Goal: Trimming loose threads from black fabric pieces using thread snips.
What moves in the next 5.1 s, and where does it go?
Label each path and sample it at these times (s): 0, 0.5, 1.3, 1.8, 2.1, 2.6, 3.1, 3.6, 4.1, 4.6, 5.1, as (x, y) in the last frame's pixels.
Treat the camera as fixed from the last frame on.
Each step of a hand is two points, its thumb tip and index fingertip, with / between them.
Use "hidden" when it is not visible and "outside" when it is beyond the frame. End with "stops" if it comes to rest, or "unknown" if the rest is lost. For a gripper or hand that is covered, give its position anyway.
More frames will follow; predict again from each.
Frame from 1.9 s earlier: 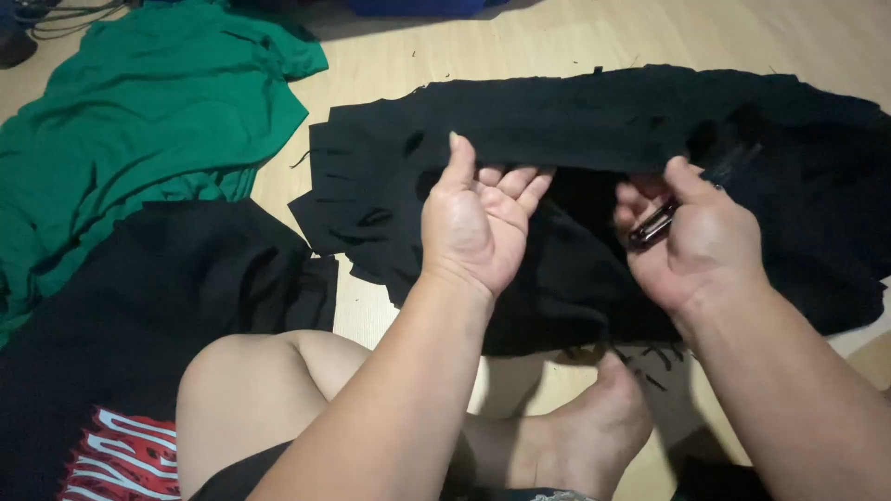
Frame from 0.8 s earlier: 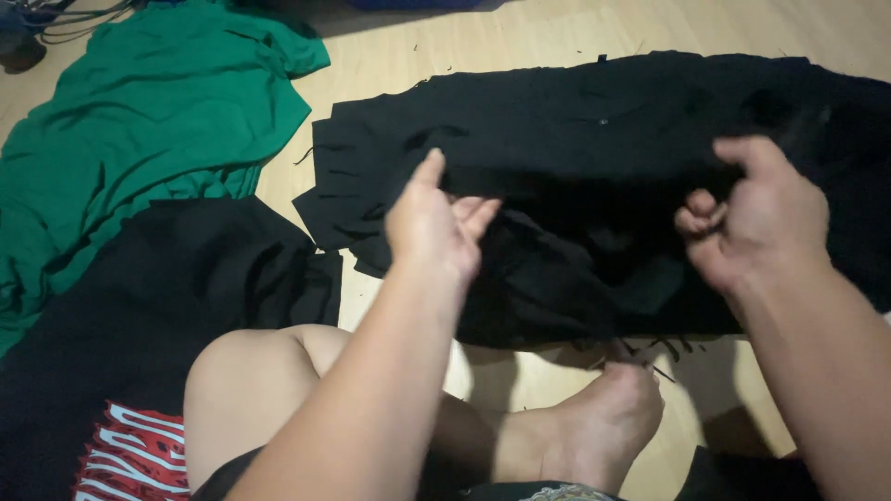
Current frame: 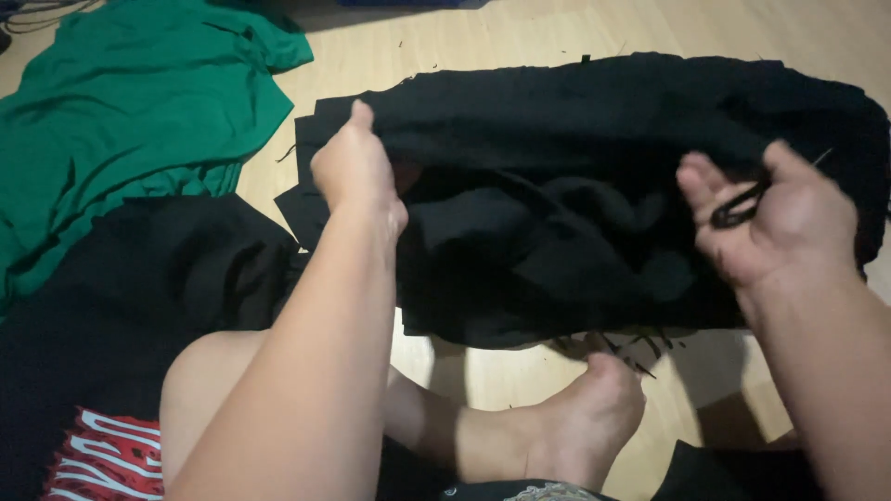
black thread snips: (756, 196) (716, 192) (615, 210) (625, 210) (624, 207) (611, 229) (568, 211) (592, 225) (581, 226) (584, 227) (597, 229)
black fabric piece: (564, 223) (563, 205) (540, 237) (554, 229) (552, 224) (552, 219) (501, 222) (518, 227) (501, 226) (509, 227) (523, 230)
left hand: (359, 105)/(368, 120) (375, 81)/(431, 67) (498, 147)/(412, 156) (522, 167)/(460, 167) (509, 162)/(470, 154) (483, 147)/(479, 163) (449, 175)/(438, 204) (462, 181)/(445, 209) (441, 191)/(429, 214) (453, 195)/(447, 200) (475, 185)/(476, 186)
right hand: (773, 148)/(731, 150) (722, 134)/(701, 132) (548, 186)/(573, 191) (563, 169)/(598, 187) (583, 145)/(596, 180) (598, 161)/(577, 209) (535, 167)/(534, 180) (546, 183)/(563, 191) (534, 186)/(549, 191) (535, 192)/(550, 199) (539, 190)/(566, 208)

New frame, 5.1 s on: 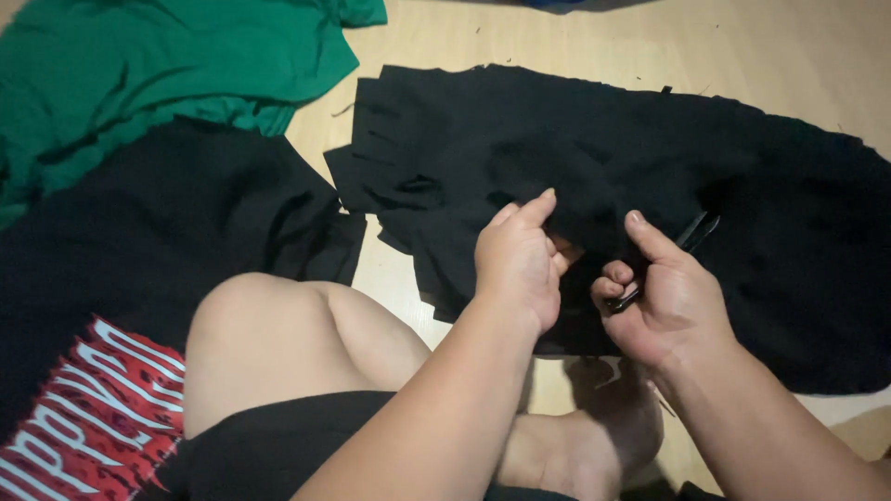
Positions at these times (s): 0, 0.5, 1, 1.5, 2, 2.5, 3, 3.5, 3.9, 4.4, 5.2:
black thread snips: (668, 260) (673, 253) (670, 254) (661, 245) (711, 245) (744, 187) (740, 189) (721, 217) (742, 201) (654, 186) (631, 191)
black fabric piece: (590, 244) (590, 231) (588, 232) (583, 225) (616, 236) (630, 216) (618, 218) (613, 233) (635, 244) (626, 246) (616, 255)
left hand: (555, 187)/(550, 189) (554, 187)/(523, 230) (548, 191)/(533, 218) (544, 168)/(562, 171) (544, 137)/(532, 151) (564, 109)/(515, 116) (571, 115)/(503, 132) (579, 157)/(510, 160) (623, 167)/(557, 161) (600, 150)/(565, 181) (592, 173)/(537, 201)
right hand: (620, 208)/(639, 233) (627, 211)/(641, 221) (626, 214)/(638, 224) (620, 203)/(630, 211) (672, 190)/(689, 214) (705, 135)/(704, 151) (693, 145)/(712, 167) (666, 187)/(667, 215) (665, 202)/(666, 197) (643, 206)/(641, 143) (640, 198)/(637, 187)

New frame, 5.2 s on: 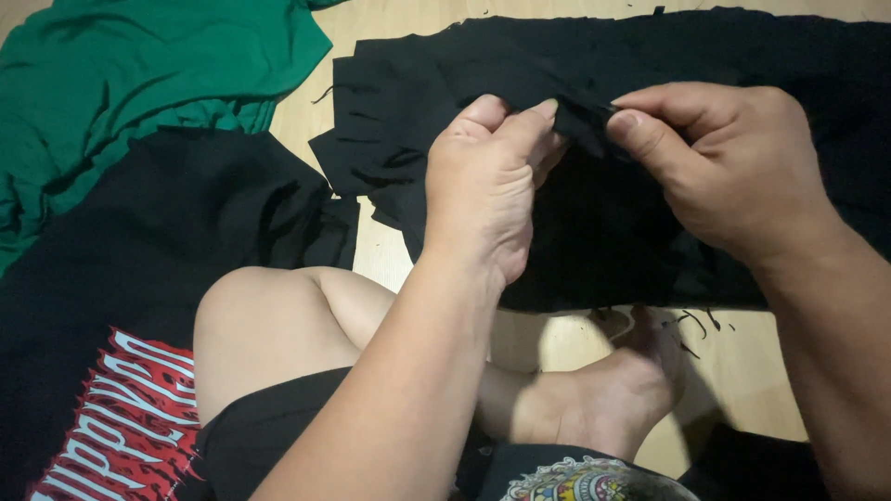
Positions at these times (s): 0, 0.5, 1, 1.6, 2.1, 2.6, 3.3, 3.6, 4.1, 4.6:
black thread snips: (607, 118) (602, 122) (588, 133) (587, 140) (587, 140) (583, 139) (575, 139) (581, 129) (574, 126) (591, 121)
black fabric piece: (592, 188) (587, 187) (572, 189) (575, 196) (573, 194) (574, 191) (568, 193) (569, 193) (569, 191) (576, 191)
left hand: (555, 102)/(500, 143) (551, 114)/(493, 147) (530, 111)/(502, 127) (534, 126)/(510, 129) (534, 129)/(500, 140) (537, 125)/(506, 134) (519, 124)/(472, 142) (526, 123)/(493, 135) (507, 113)/(469, 128) (515, 110)/(468, 132)
right hand: (617, 124)/(615, 113) (610, 132)/(611, 131) (598, 143)/(594, 137) (597, 148)/(594, 147) (593, 149)/(591, 149) (594, 146)/(591, 149) (587, 142)/(584, 143) (578, 144)/(589, 121) (579, 138)/(576, 123) (591, 138)/(591, 120)

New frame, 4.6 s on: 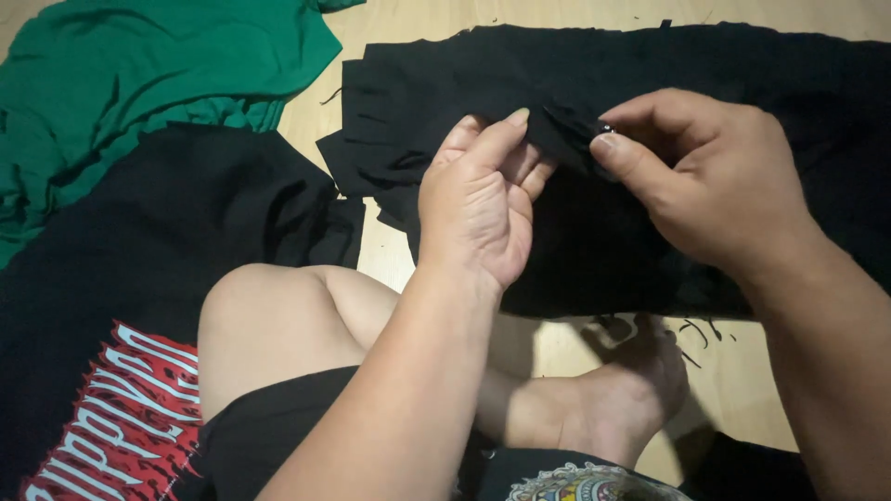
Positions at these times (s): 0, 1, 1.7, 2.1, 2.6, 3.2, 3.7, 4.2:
black thread snips: (601, 129) (591, 135) (647, 118) (655, 121) (688, 94) (673, 114) (655, 119) (652, 131)
black fabric piece: (585, 198) (586, 198) (622, 186) (629, 187) (656, 160) (645, 177) (636, 185) (629, 188)
left hand: (526, 116)/(480, 137) (531, 124)/(480, 140) (584, 96)/(544, 61) (596, 101)/(509, 72) (642, 77)/(555, 17) (623, 106)/(513, 64) (617, 112)/(515, 66) (595, 107)/(571, 100)
right hand: (600, 146)/(600, 129) (600, 141)/(599, 143) (659, 126)/(657, 130) (663, 130)/(669, 129) (696, 104)/(698, 98) (680, 124)/(686, 126) (661, 128)/(667, 123) (665, 137)/(666, 143)

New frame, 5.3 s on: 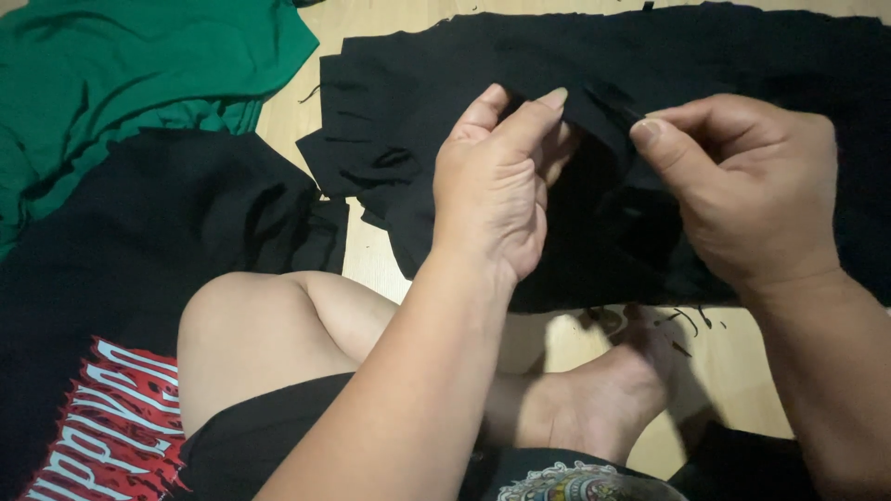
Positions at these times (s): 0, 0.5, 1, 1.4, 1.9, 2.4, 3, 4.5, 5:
black thread snips: (631, 116) (617, 111) (612, 116) (613, 123) (619, 114) (620, 113) (621, 111) (604, 112) (607, 106)
left hand: (559, 99)/(505, 79) (553, 101)/(502, 80) (573, 114)/(506, 81) (549, 90)/(506, 79) (560, 90)/(515, 77) (557, 91)/(508, 77) (559, 96)/(505, 73) (555, 88)/(539, 75) (580, 100)/(550, 55)
right hand: (638, 125)/(640, 127) (631, 122)/(631, 127) (622, 122)/(630, 123) (626, 130)/(630, 129) (630, 121)/(629, 123) (633, 122)/(632, 128) (635, 118)/(635, 126) (615, 116)/(623, 115) (618, 108)/(623, 114)

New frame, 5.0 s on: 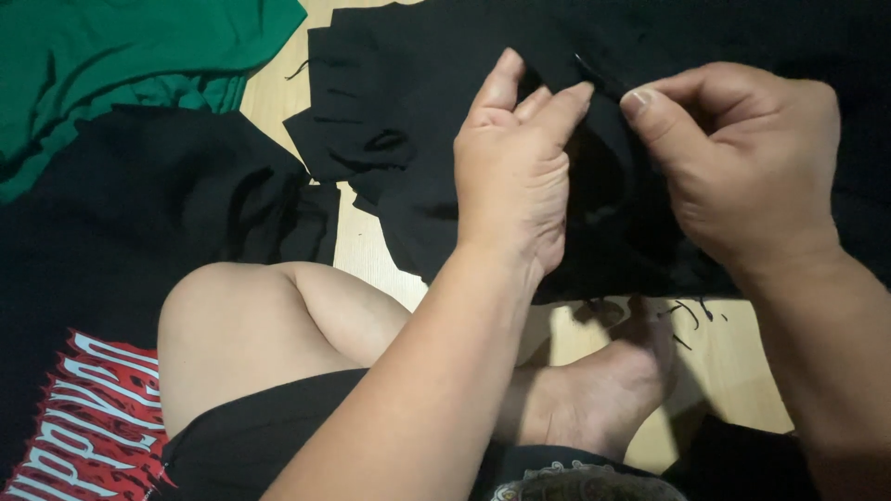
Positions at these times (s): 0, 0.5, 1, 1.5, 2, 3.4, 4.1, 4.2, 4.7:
black thread snips: (618, 90) (629, 108) (637, 109) (639, 111) (635, 106) (642, 103) (642, 103) stops
black fabric piece: (613, 164) (613, 170) (615, 171) (617, 172) (620, 170) (633, 168) stops
left hand: (591, 85)/(558, 33) (570, 84)/(516, 67) (571, 83)/(511, 67) (574, 83)/(513, 61) (579, 80)/(524, 59) (606, 84)/(574, 116) (605, 81)/(558, 84) (602, 80)/(548, 95) (594, 72)/(552, 71)
right hand: (631, 93)/(635, 100) (644, 113)/(644, 119) (650, 115)/(649, 129) (651, 118)/(651, 129) (651, 107)/(653, 116) (657, 107)/(659, 115) (655, 109)/(655, 115) (658, 108)/(657, 117) (664, 116)/(661, 123)

